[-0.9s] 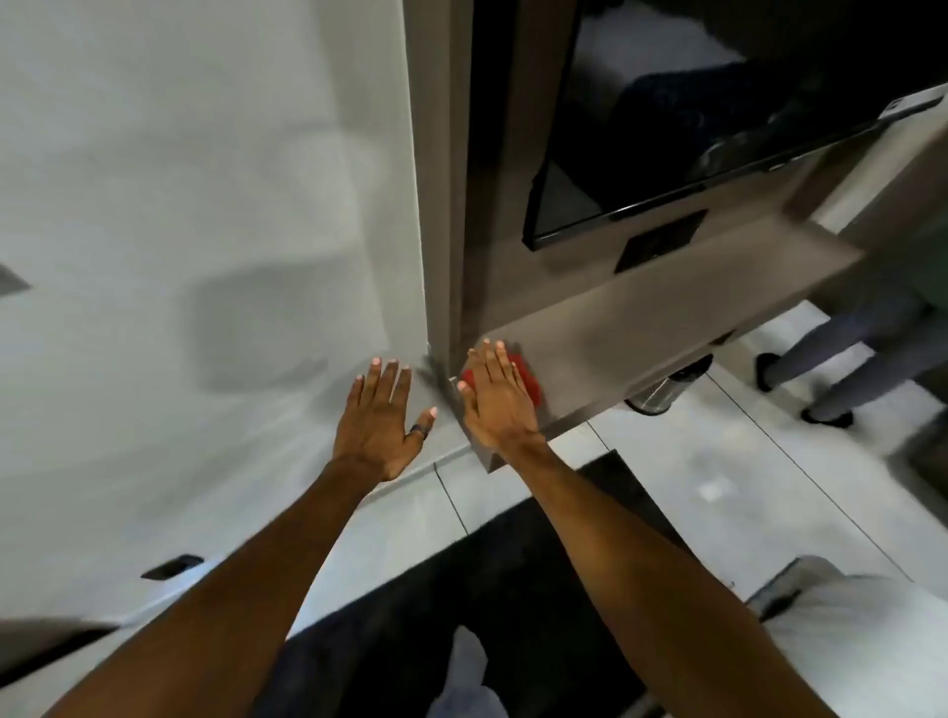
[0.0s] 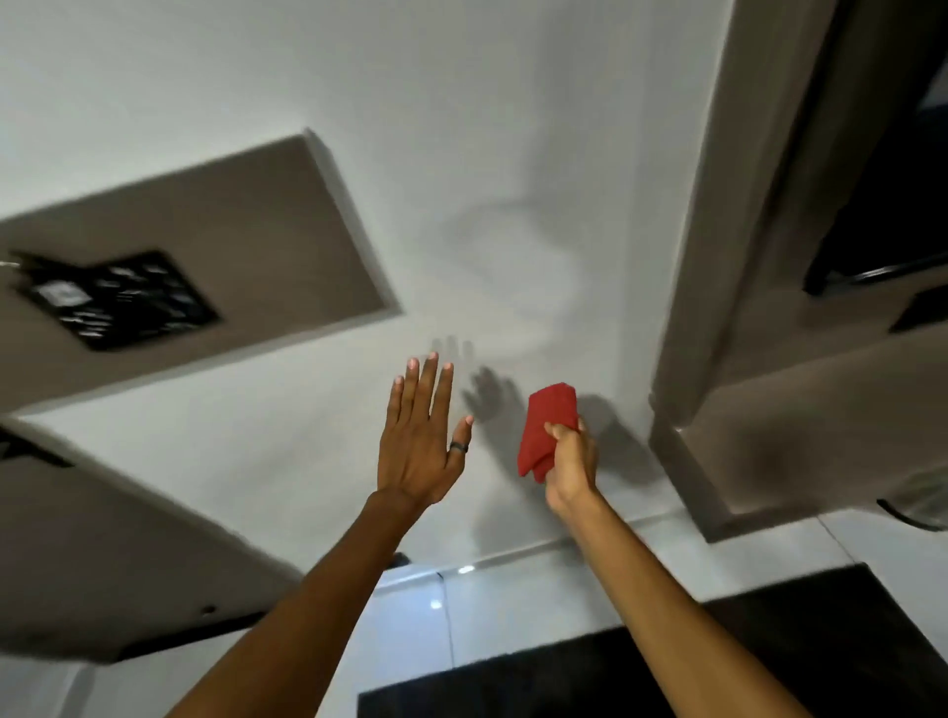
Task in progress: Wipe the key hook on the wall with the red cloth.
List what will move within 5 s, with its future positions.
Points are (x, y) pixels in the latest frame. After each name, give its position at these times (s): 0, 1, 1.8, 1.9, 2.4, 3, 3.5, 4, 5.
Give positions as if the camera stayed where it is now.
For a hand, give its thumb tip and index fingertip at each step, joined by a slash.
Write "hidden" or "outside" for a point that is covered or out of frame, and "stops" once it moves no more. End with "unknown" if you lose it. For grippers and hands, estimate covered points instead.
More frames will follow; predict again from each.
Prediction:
red cloth: (547, 429) (124, 265) (139, 270) (151, 277) (144, 280) (155, 291) (141, 278) (139, 267) (174, 302)
left hand: (452, 408)/(429, 357) (13, 297)/outside (25, 295)/outside (25, 296)/outside (22, 296)/outside (32, 299)/outside (26, 300)/outside stops
right hand: (532, 424)/(542, 400) (107, 296)/(93, 245) (117, 296)/(119, 250) (128, 312)/(121, 267) (119, 301)/(110, 253) (133, 318)/(132, 276) (110, 299)/(108, 254) (115, 296)/(115, 252) (141, 317)/(149, 279)

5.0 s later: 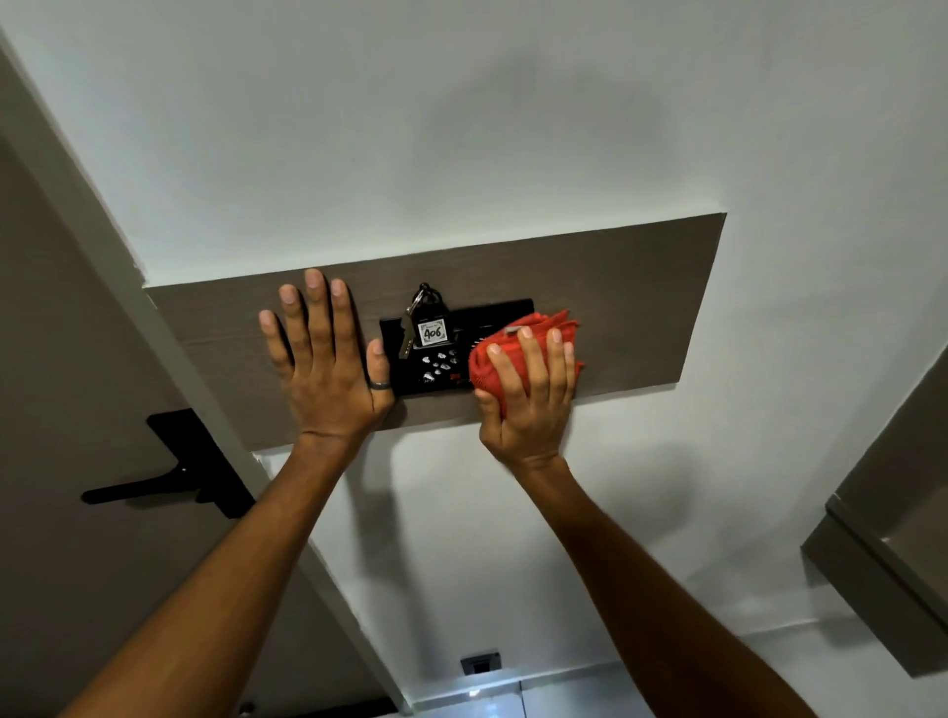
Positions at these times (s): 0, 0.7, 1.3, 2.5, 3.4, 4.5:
red cloth: (523, 355) (524, 321) (522, 334) (448, 359) (469, 360) (636, 466)
left hand: (363, 336)/(317, 284) (367, 336)/(322, 283) (367, 334)/(322, 282) (363, 342)/(324, 287) (363, 341)/(321, 288) (510, 505)/(480, 458)
right hand: (485, 367)/(497, 329) (485, 327)/(504, 286) (500, 338)/(513, 301) (409, 390)/(413, 348) (440, 378)/(453, 336) (635, 454)/(640, 434)

